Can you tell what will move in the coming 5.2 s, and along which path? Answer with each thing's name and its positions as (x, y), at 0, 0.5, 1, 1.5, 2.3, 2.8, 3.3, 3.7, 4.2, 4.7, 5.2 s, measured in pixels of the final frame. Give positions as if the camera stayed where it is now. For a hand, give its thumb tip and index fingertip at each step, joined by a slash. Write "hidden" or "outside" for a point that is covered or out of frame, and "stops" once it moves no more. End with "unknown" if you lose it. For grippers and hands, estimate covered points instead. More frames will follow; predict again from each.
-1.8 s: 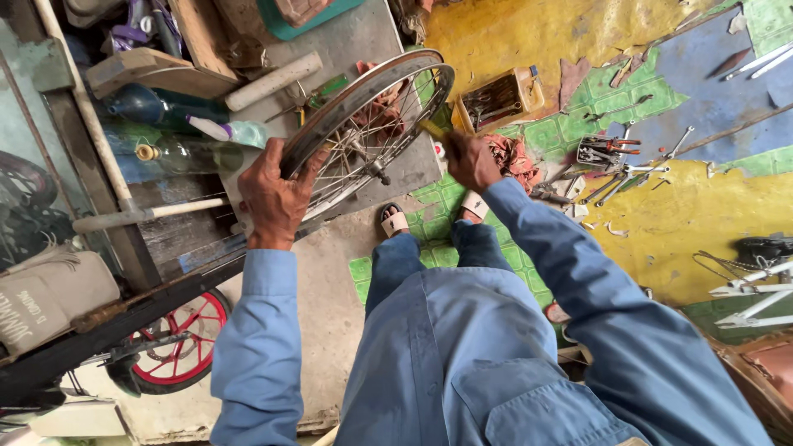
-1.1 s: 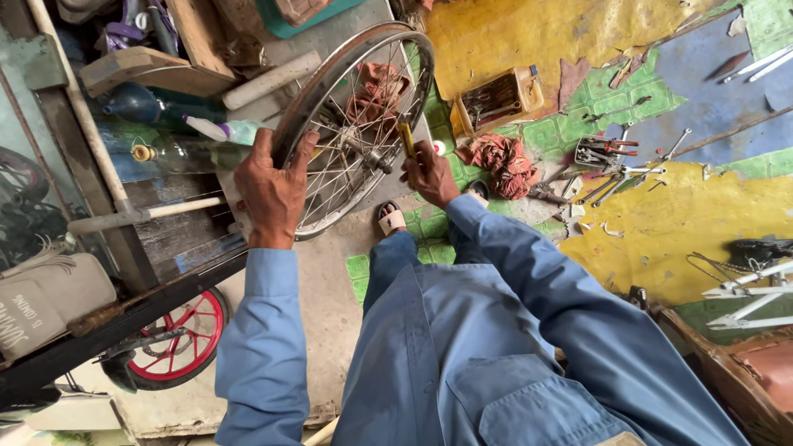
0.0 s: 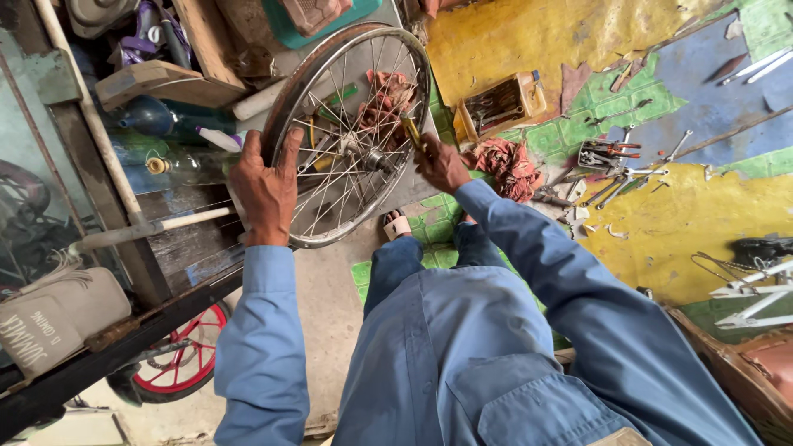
spoked metal bicycle wheel: (347, 136) (329, 147) (339, 173) (352, 172) (326, 175) (343, 166) (357, 154) (351, 145) (348, 140) (343, 144) (348, 147)
yellow-handled brush: (414, 134) (422, 133) (447, 137) (424, 163) (414, 172) (439, 136) (441, 133) (421, 138) (408, 147) (434, 100) (429, 131)
left hand: (299, 132)/(282, 150) (283, 143)/(265, 156) (318, 190)/(293, 178) (327, 182)/(300, 175) (310, 179)/(282, 149) (311, 168)/(289, 163) (320, 156)/(296, 161) (302, 145)/(285, 146) (289, 135)/(275, 132) (283, 142)/(270, 144) (294, 145)/(276, 140)
right hand: (419, 144)/(412, 138) (424, 150)/(420, 147) (450, 165)/(451, 157) (439, 175)/(435, 170) (431, 186)/(429, 183) (447, 156)/(443, 153) (452, 151)/(448, 147) (426, 144)/(421, 137) (425, 142)/(415, 135) (439, 115)/(437, 115) (434, 135)/(425, 127)

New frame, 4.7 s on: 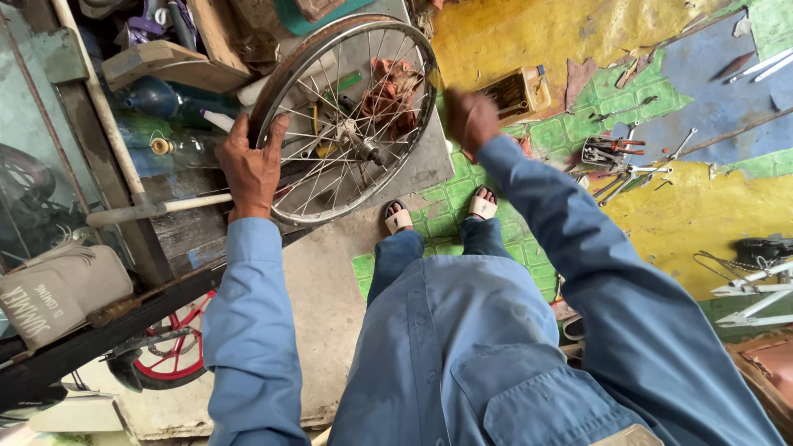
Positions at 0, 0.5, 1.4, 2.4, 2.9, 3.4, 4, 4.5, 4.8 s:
spoked metal bicycle wheel: (346, 121) (350, 124) (352, 130) (353, 134) (354, 137) (344, 128) (348, 135) (354, 135) (359, 134)
yellow-handled brush: (437, 84) (431, 115) (412, 144) (413, 131) (413, 138) (423, 124) (411, 130) (415, 131) (420, 128)
left hand: (286, 117)/(273, 120) (297, 119)/(279, 115) (299, 126)/(280, 135) (305, 133)/(287, 143) (311, 139)/(291, 156) (291, 116)/(271, 134) (295, 121)/(275, 140) (306, 124)/(281, 143) (316, 126)/(289, 140)
right hand: (442, 99)/(440, 99) (436, 119)/(428, 111) (416, 165)/(414, 164) (426, 142)/(421, 139) (424, 152)/(422, 154) (427, 140)/(425, 136) (416, 145)/(415, 152) (425, 139)/(423, 143) (428, 131)/(436, 142)

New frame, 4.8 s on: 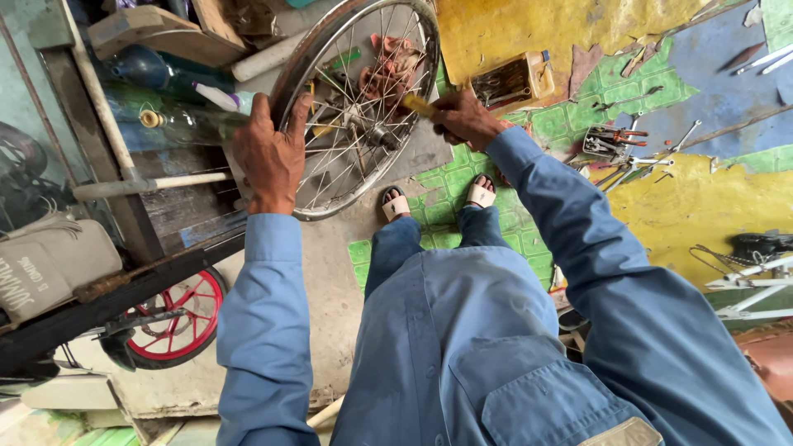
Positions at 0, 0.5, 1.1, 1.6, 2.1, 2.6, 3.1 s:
yellow-handled brush: (419, 107) (429, 90) (430, 92) (423, 104) (423, 115) (417, 110) (413, 77)
right hand: (427, 109)/(435, 122) (429, 98)/(428, 103) (429, 100)/(428, 108) (426, 109)/(423, 115) (426, 127)/(422, 130) (423, 126)/(423, 131) (426, 98)/(423, 93)

